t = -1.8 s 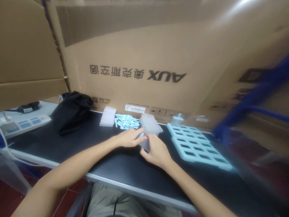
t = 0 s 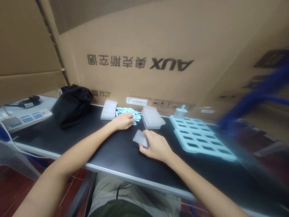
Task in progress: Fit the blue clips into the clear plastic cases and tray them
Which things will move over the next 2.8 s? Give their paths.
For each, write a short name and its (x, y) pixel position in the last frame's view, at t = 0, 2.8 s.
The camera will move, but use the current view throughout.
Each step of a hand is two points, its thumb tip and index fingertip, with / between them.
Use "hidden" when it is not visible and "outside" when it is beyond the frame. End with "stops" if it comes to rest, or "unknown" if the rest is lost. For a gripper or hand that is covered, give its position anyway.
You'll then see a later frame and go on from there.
left hand: (133, 123)/(133, 123) (142, 132)/(142, 132)

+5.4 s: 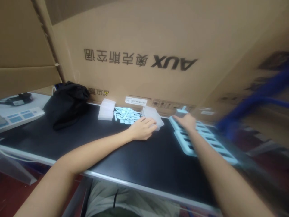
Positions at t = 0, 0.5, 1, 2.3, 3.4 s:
clear plastic case: hidden (181, 116) (184, 110) (132, 101) (116, 104)
blue clip with stick: hidden (183, 111) (186, 105) hidden hidden
left hand: (151, 130)/(155, 127) (150, 131)/(155, 129) (153, 134)/(155, 130) (134, 136)/(135, 134) (134, 136)/(135, 134)

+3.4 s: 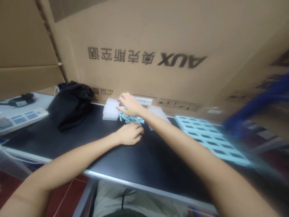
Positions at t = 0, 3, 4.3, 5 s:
stack of clear plastic cases: (111, 110) (111, 110) (115, 109) (120, 109)
left hand: (141, 136)/(141, 134) (140, 135)/(140, 134) (124, 109)/(123, 100) (124, 120)/(122, 109)

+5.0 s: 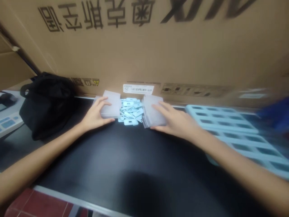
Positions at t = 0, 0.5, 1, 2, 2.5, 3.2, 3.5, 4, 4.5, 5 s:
stack of clear plastic cases: (110, 105) (123, 107) (119, 107) hidden hidden hidden hidden hidden hidden hidden
stack of clear plastic cases: (153, 111) (146, 107) (138, 101) (150, 108) (150, 108) hidden hidden hidden hidden hidden
clear plastic case: hidden hidden hidden (156, 119) (171, 120) (180, 129) stops
clear plastic case: hidden hidden hidden hidden (178, 114) (161, 109) (161, 111) (163, 114) stops
left hand: (114, 120)/(110, 106) (123, 124)/(127, 111) (130, 139)/(130, 141) (132, 112)/(131, 105) (138, 113)/(135, 107) (139, 117)/(138, 114) (139, 117)/(138, 115) (137, 111)/(139, 114) (144, 124)/(139, 123) (142, 125)/(137, 124)
right hand: (153, 125)/(152, 106) (146, 117)/(150, 108) (136, 106)/(143, 98) (164, 122)/(161, 114) (174, 118)/(181, 114) (159, 115)/(157, 107) (157, 119)/(156, 106) (160, 122)/(154, 109) stops

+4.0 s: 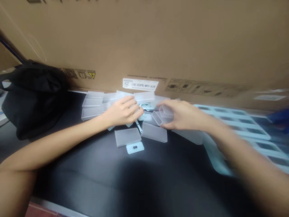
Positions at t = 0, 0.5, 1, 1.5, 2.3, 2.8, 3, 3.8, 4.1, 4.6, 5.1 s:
clear plastic case: (154, 133) (154, 133) (154, 133) (154, 133) (154, 133) (155, 129) (155, 130) (162, 130) stops
clear plastic case: (166, 113) (167, 116) (167, 115) (174, 115) (172, 117) (166, 124) (158, 122) hidden hidden hidden hidden
clear plastic case: hidden hidden hidden hidden hidden hidden hidden (144, 108) (163, 124) (181, 157) (174, 156)
flat blue slotted clip: (135, 147) (135, 147) (135, 147) (135, 147) (135, 144) (135, 142) (134, 136) (148, 160) (145, 151) (155, 167) (155, 166)
left hand: (137, 110)/(139, 113) (144, 125)/(138, 124) (141, 126)/(136, 125) (140, 124)/(134, 123) (141, 156)/(135, 143) (131, 147)/(125, 141) (130, 141)/(124, 139) (142, 164)/(136, 157) (137, 156)/(135, 151) (152, 177)/(149, 161) (142, 166)/(144, 163)
right hand: (162, 123)/(156, 107) (165, 125)/(158, 109) (164, 124)/(157, 109) (177, 124)/(169, 109) (165, 125)/(161, 111) (167, 130)/(158, 120) (159, 126)/(150, 114) (151, 115)/(139, 104) (168, 127)/(150, 113) (184, 159)/(176, 154) (184, 160)/(173, 147)

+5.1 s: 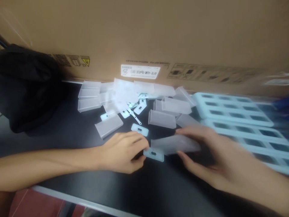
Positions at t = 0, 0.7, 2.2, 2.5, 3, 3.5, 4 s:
clear plastic case: (174, 145) (155, 151) (156, 155) (156, 155) (164, 150) (159, 193) (156, 164)
flat blue slotted clip: (154, 155) (152, 154) (149, 155) (148, 155) (140, 144) (141, 153) (142, 162)
left hand: (141, 155)/(143, 152) (142, 155)/(143, 146) (147, 159)/(144, 146) (144, 158)/(145, 147) (143, 162)/(138, 142) (151, 200)/(174, 193) (146, 175)/(162, 172)
right hand: (184, 148)/(173, 136) (170, 154)/(147, 142) (160, 159)/(142, 142) (158, 159)/(142, 145) (158, 151)/(164, 149) (145, 190)/(136, 186) (149, 114)/(145, 121)

